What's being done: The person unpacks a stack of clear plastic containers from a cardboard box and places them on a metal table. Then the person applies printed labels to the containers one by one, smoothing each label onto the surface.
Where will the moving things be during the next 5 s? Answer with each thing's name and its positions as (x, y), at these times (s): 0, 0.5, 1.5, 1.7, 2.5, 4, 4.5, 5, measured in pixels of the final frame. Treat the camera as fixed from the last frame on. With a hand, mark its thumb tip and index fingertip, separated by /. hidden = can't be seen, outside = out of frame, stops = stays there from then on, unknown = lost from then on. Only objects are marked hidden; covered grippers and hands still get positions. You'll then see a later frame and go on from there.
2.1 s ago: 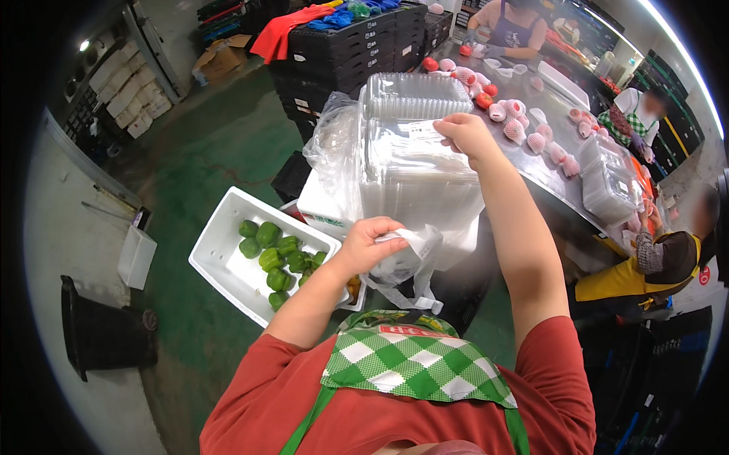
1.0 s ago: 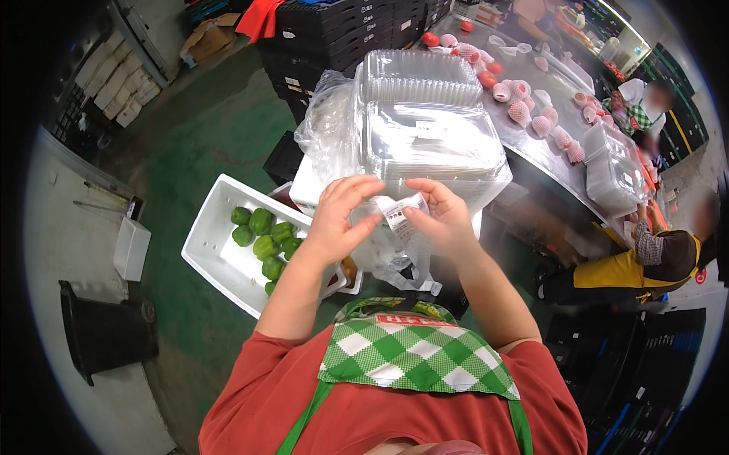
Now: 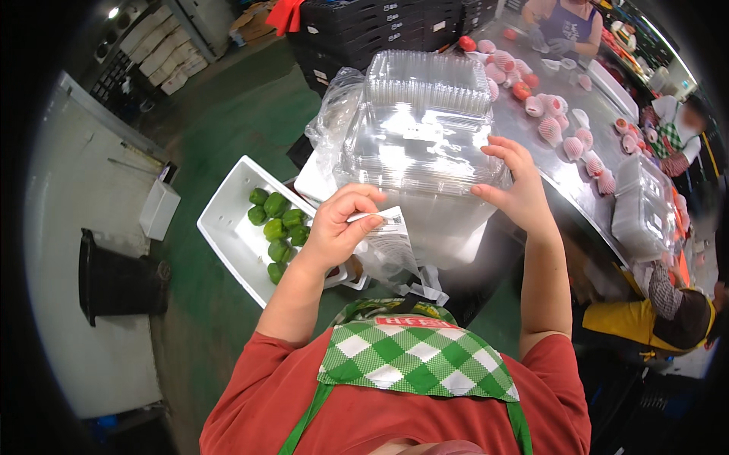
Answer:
strip of printed labels on backing paper: (391, 239) (407, 221) (421, 202) (415, 204) (408, 221) (420, 217) (429, 215) (405, 213)
stack of clear plastic clamshell containers: (421, 148) (428, 139) (416, 120) (416, 120) (416, 120) (424, 137) (426, 128) (419, 116)
white printed label: (423, 132) (424, 123) (427, 103) (427, 103) (427, 103) hidden hidden hidden
white printed label: hidden hidden (419, 171) (448, 133) (418, 138) (426, 121) hidden hidden
white printed label: hidden hidden hidden hidden hidden hidden (465, 161) (428, 138)
left hand: (380, 219)/(374, 217) (398, 189)/(390, 186) (409, 186)/(391, 180) (386, 194)/(369, 193) (386, 211)/(368, 204) (397, 188)/(397, 187) (398, 183)/(404, 181) (397, 183)/(397, 179)
right hand: (475, 190)/(486, 150) (505, 132)/(522, 114) (430, 160)/(432, 163) (458, 132)/(457, 136) (433, 149)/(449, 131) (437, 209)/(443, 199) (484, 156)/(484, 160) (441, 130)/(447, 130)

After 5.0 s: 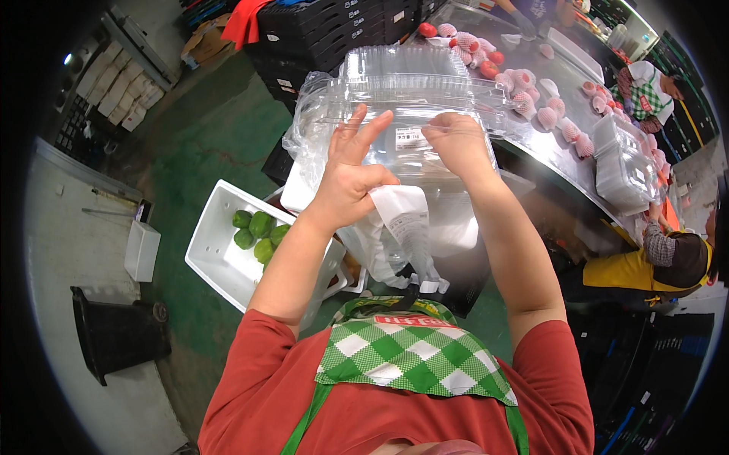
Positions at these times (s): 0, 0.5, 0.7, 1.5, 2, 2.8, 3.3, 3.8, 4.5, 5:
strip of printed labels on backing paper: (406, 218) (406, 219) (398, 231) (419, 233) (421, 209) (421, 224) (431, 212) (416, 215) (419, 214) (445, 198)
stack of clear plastic clamshell containers: (410, 123) (415, 124) (419, 139) (419, 130) (418, 131) (421, 131) (419, 123) (420, 111) (433, 121) (455, 109)
white printed label: hidden hidden hidden hidden hidden hidden (530, 182) (418, 138) (400, 137) (411, 129)
left hand: (392, 190)/(393, 186) (392, 192)/(393, 189) (384, 210)/(385, 205) (408, 213)/(402, 207) (406, 195)/(401, 194) (425, 209)/(405, 201) (409, 201)/(387, 199) (407, 195)/(392, 195) (409, 199)/(396, 194) (423, 166)/(419, 162)
right hand: (424, 129)/(429, 126) (423, 142)/(442, 117) (447, 189)/(456, 163) (456, 141)/(469, 135) (452, 167)/(461, 159) (432, 222)/(438, 195) (532, 191)/(532, 180) (428, 129)/(436, 128) (418, 132)/(419, 133) (438, 128)/(438, 127)

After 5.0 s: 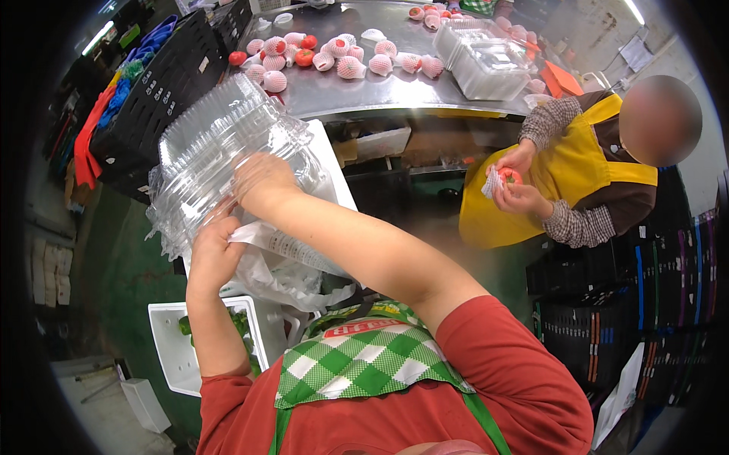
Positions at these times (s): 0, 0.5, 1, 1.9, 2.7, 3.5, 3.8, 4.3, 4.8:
strip of printed labels on backing paper: (281, 246) (260, 259) (247, 258) (241, 259) (237, 266) (237, 274) (228, 256) (215, 276) (246, 278)
stack of clear plastic clamshell containers: (226, 173) (209, 187) (195, 184) (178, 189) (177, 186) (176, 182) (173, 182) (164, 178) (184, 184)
white printed label: (222, 203) (220, 194) (207, 191) hidden hidden hidden hidden hidden hidden
white printed label: hidden hidden hidden hidden hidden hidden hidden (214, 217) (212, 194)
left hand: (244, 234)/(240, 232) (223, 257)/(217, 257) (205, 249)/(202, 248) (217, 257)/(203, 262) (207, 255)/(207, 240) (219, 257)/(204, 258) (212, 254)/(199, 260) (197, 260)/(180, 263) (227, 269)/(211, 269)
right hand: (246, 180)/(249, 176) (252, 216)/(250, 198) (248, 218)/(247, 200) (216, 150)/(227, 145) (232, 248)/(221, 217) (240, 255)/(232, 240) (235, 214)/(230, 210) (210, 199)/(217, 192) (208, 185)/(220, 172)

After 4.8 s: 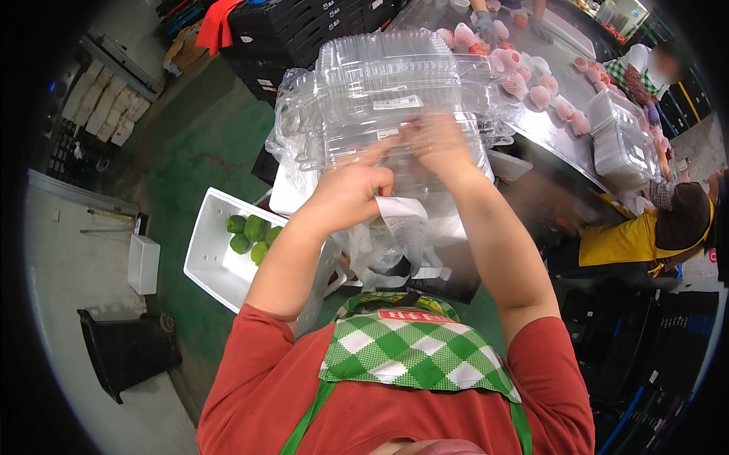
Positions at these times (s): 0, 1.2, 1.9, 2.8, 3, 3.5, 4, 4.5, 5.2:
strip of printed labels on backing paper: (406, 223) (412, 250) (405, 219) (415, 199) (411, 216) (399, 211) (403, 215) (398, 250) (406, 239)
stack of clear plastic clamshell containers: (394, 114) (399, 122) (397, 114) (391, 108) (392, 102) (394, 96) (399, 112) (398, 120) (391, 114)
white printed label: (393, 135) (397, 116) hidden hidden hidden hidden hidden hidden hidden
white printed label: hidden hidden hidden hidden (455, 161) (398, 140) (395, 135) hidden hidden
left hand: (389, 206)/(375, 198) (389, 235)/(381, 235) (403, 194)/(396, 185) (399, 195)/(387, 191) (396, 193)/(384, 191) (377, 194)/(375, 191) (391, 201)/(383, 195) (380, 237)/(376, 235) (382, 233)/(378, 234)
right hand: (398, 127)/(409, 123) (438, 147)/(449, 129) (410, 208)/(413, 175) (450, 189)/(453, 179) (471, 152)/(470, 148) (401, 128)/(412, 122) (407, 140)/(420, 126) (440, 170)/(449, 146) (440, 152)/(451, 136)

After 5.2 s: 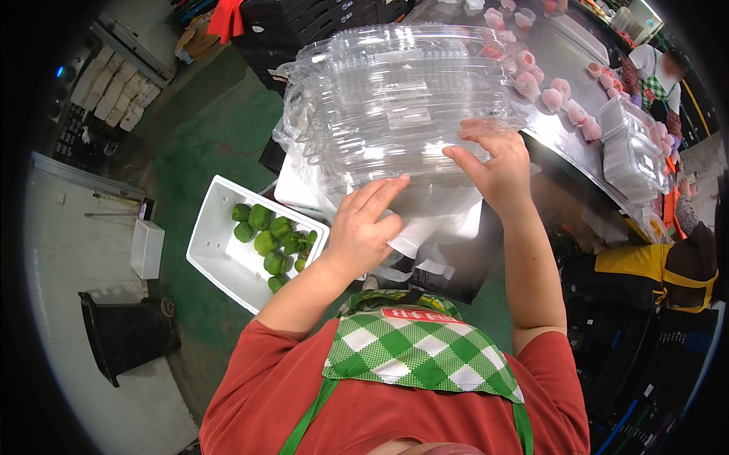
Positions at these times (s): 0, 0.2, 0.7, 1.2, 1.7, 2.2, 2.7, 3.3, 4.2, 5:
strip of printed labels on backing paper: (412, 237) (412, 237) (418, 216) (415, 208) (409, 208) (417, 213) (414, 205) (411, 212) (421, 210) (405, 207)
stack of clear plastic clamshell containers: (404, 111) (404, 111) (404, 114) (407, 101) (407, 102) (410, 91) (407, 104) (407, 113) (401, 101) (401, 102)
left hand: (389, 229)/(384, 229) (389, 229)/(385, 229) (394, 196)/(377, 201) (403, 193)/(414, 174) (401, 198)/(407, 189) (386, 191)/(399, 186) (391, 181)/(403, 175) (384, 192)/(392, 189) (392, 188)/(384, 182) (378, 192)/(390, 171)
right hand: (450, 152)/(462, 137) (447, 152)/(462, 136) (446, 196)/(460, 176) (433, 210)/(434, 199) (442, 197)/(442, 190) (450, 136)/(454, 133) (416, 128)/(421, 114) (453, 181)/(462, 156) (463, 140)/(473, 118) (411, 189)/(412, 182)

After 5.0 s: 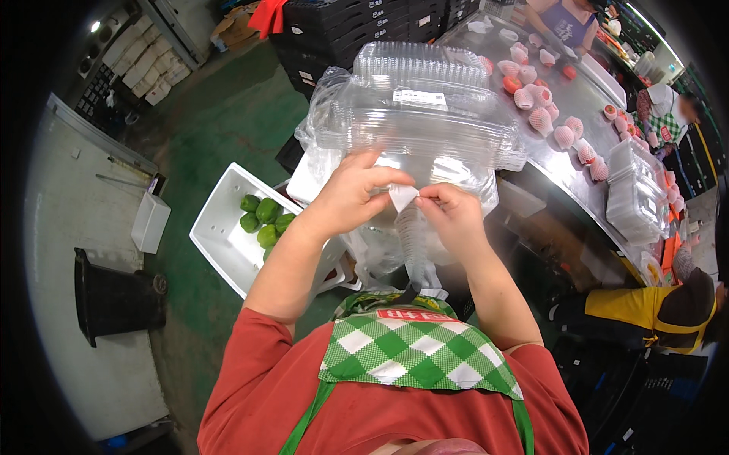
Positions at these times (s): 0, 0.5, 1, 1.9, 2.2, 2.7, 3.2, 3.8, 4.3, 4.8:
strip of printed labels on backing paper: (409, 216) (414, 215) (408, 216) (412, 227) (405, 256) (418, 230) (409, 203) (406, 220) stops
white printed label: hidden (452, 168) (419, 149) hidden hidden hidden hidden hidden hidden hidden
left hand: (387, 198)/(400, 180) (383, 190)/(378, 182) (388, 190)/(382, 184) (385, 207)/(378, 200) (391, 249)/(377, 240) (399, 220)/(389, 215) (391, 175)/(396, 180) (404, 193)/(420, 185) (408, 203)/(416, 194) (412, 207)/(412, 197)
right hand: (417, 201)/(419, 195) (473, 162)/(471, 158) (430, 131)/(434, 124) (453, 192)/(464, 166) (462, 175)/(475, 161) (461, 157)/(476, 152) (454, 200)/(465, 193) (411, 208)/(423, 179) (418, 214)/(427, 187) (417, 213)/(420, 204)

